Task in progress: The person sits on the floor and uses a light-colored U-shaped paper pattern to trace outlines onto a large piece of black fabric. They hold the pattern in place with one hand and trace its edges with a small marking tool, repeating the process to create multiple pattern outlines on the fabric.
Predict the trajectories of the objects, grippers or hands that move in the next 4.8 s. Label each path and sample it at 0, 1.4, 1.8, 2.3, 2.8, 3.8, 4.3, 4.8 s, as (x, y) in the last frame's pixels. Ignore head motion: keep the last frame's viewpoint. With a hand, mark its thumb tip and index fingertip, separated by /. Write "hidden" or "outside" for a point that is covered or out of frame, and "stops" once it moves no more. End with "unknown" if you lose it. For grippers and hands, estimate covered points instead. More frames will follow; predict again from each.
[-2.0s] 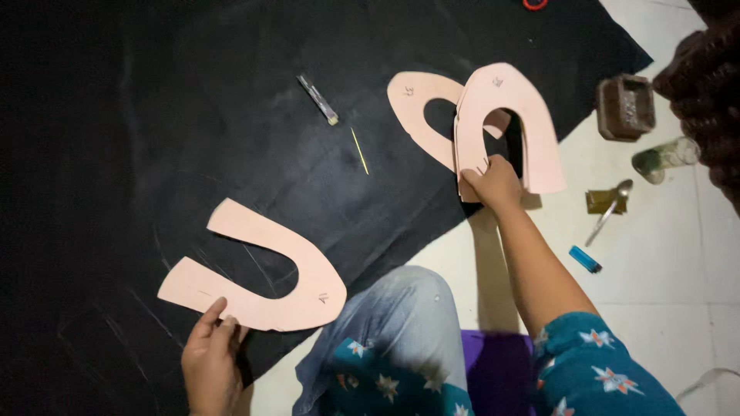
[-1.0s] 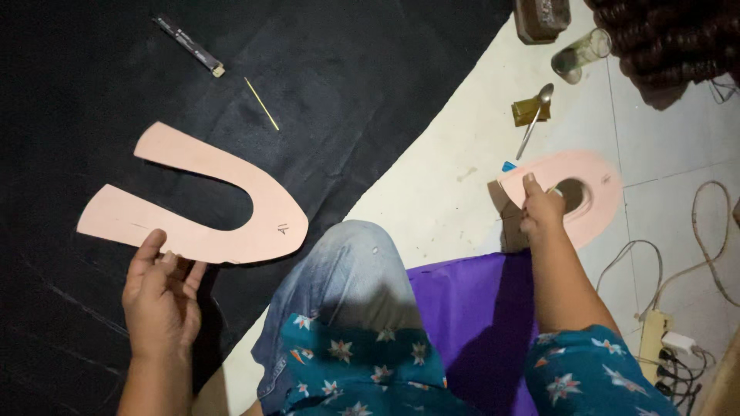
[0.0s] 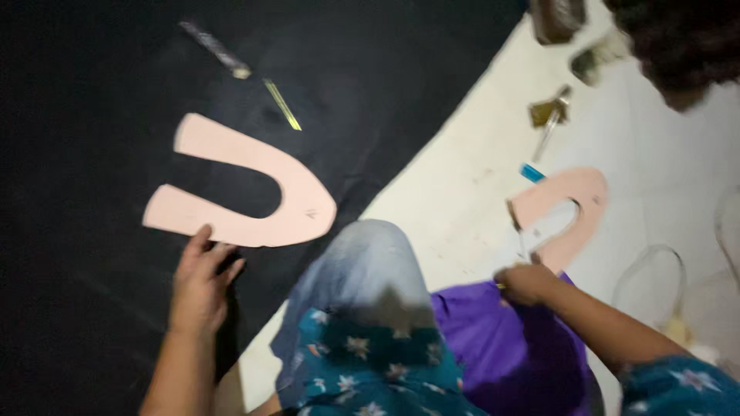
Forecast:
pink U-shaped paper pattern marked 41: (295, 206) (266, 202) stops
thin marking pen refill: hidden hidden (477, 154) (470, 160) (462, 148) hidden hidden hidden
left hand: (224, 247)/(214, 227) (232, 310)/(177, 268) (228, 274)/(197, 264) (235, 252)/(217, 243) (222, 296)/(198, 290) (247, 236)/(176, 202) (271, 268)/(190, 238) (252, 249)/(181, 217)
right hand: (502, 299)/(501, 287) (468, 146)/(482, 132) (461, 156)/(464, 128) (467, 173)/(462, 141) (459, 163)/(457, 133) (465, 117)/(473, 114) (477, 137)/(487, 136) (472, 131)/(481, 129)

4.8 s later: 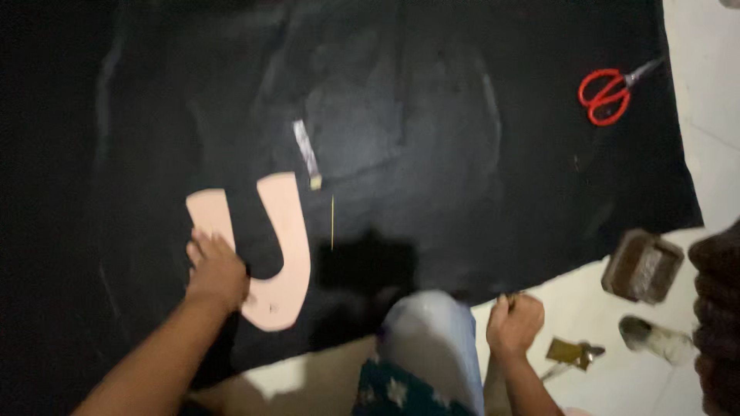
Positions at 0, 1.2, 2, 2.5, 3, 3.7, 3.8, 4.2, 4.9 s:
thin marking pen refill: hidden (535, 281) (523, 264) (522, 264) (533, 270) (407, 238) (410, 236) (353, 237) (351, 237)
left hand: (249, 288)/(212, 230) (205, 265)/(206, 260) (269, 347)/(254, 333) (318, 298)/(311, 295) (366, 312)/(367, 331) (292, 308)/(246, 260) (293, 309)/(248, 257) (341, 346)/(351, 331) (281, 291)/(248, 249)
right hand: (500, 299)/(509, 302) (522, 272)/(535, 286) (509, 257)/(531, 263) (510, 258)/(527, 262) (523, 256)/(543, 267) (406, 273)/(411, 192) (411, 272)/(417, 192) (339, 254)/(352, 242) (345, 234)/(348, 227)

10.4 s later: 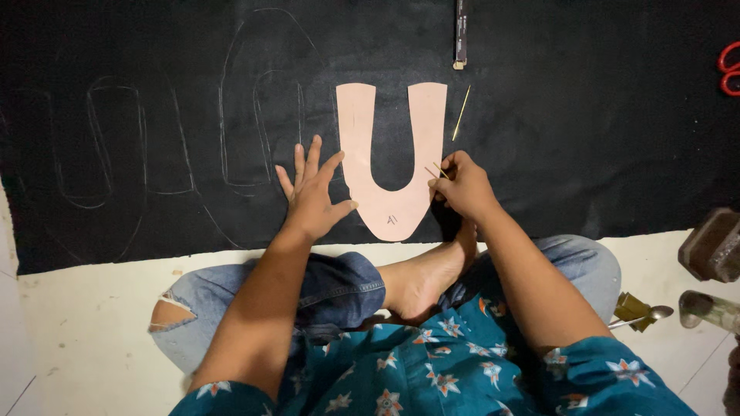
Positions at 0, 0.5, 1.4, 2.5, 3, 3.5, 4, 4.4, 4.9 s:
thin marking pen refill: (437, 172) (438, 171) (359, 162) (346, 122) (343, 90) (343, 85) (364, 92) (354, 92) (381, 95)
left hand: (355, 208)/(341, 155) (356, 208)/(341, 156) (379, 221)/(371, 218) (372, 197)/(368, 180) (373, 175)/(362, 155) (374, 159)/(357, 144) (366, 162)/(344, 116) (363, 161)/(341, 112) (356, 196)/(363, 119)
right hand: (432, 182)/(443, 169) (432, 181)/(443, 169) (357, 161)/(357, 159) (349, 128)/(345, 127) (342, 93)/(340, 88) (341, 83)/(342, 78) (362, 93)/(361, 89) (358, 91)/(352, 85) (383, 93)/(379, 89)

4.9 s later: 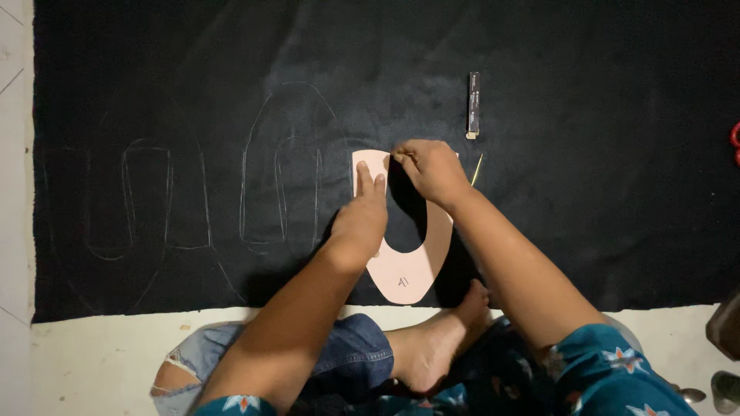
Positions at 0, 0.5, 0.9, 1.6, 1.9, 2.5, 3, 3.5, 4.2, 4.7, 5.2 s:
thin marking pen refill: (395, 156) (392, 180) (394, 160) (398, 154) (393, 198) (392, 245) (415, 254) (423, 253) (411, 260) (433, 229) (425, 246)
right hand: (397, 155)/(394, 150) (393, 187)/(390, 183) (394, 164)/(394, 161) (400, 154)/(398, 150) (395, 202)/(392, 198) (398, 252)/(391, 243) (417, 262)/(410, 254) (425, 261)/(419, 253) (420, 268)/(410, 256) (438, 230)/(433, 225) (428, 254)/(425, 247)

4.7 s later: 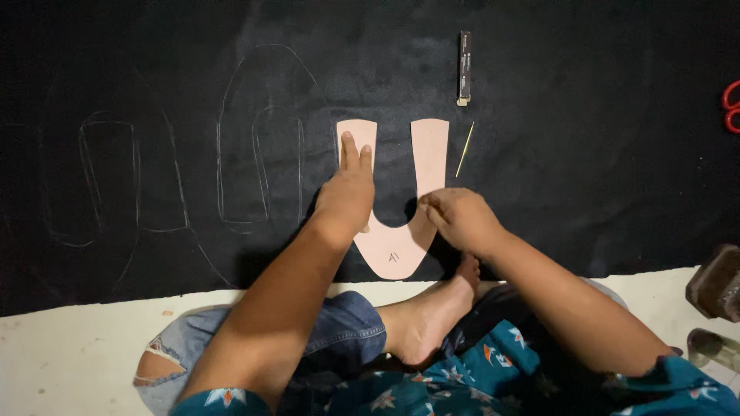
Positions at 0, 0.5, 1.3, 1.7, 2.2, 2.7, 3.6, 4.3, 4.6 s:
thin marking pen refill: (423, 202) (415, 220) (485, 156) hidden hidden hidden hidden hidden hidden
purple cloth bag: hidden hidden hidden hidden hidden hidden hidden (652, 281) (531, 300)
left hand: (358, 227)/(363, 147) (357, 227)/(363, 147) (357, 189)/(354, 147) (353, 187)/(349, 147) (351, 202)/(362, 156) (353, 202)/(364, 153) (361, 197)/(369, 162) (350, 192)/(363, 149) (352, 215)/(359, 141)
right hand: (428, 203)/(423, 198) (418, 228)/(415, 221) (492, 155)/(489, 152) (578, 414)/outside (526, 310)/(526, 318) (536, 299)/(540, 307) (520, 144)/(528, 151) (600, 290)/(612, 295) (447, 255)/(439, 252)

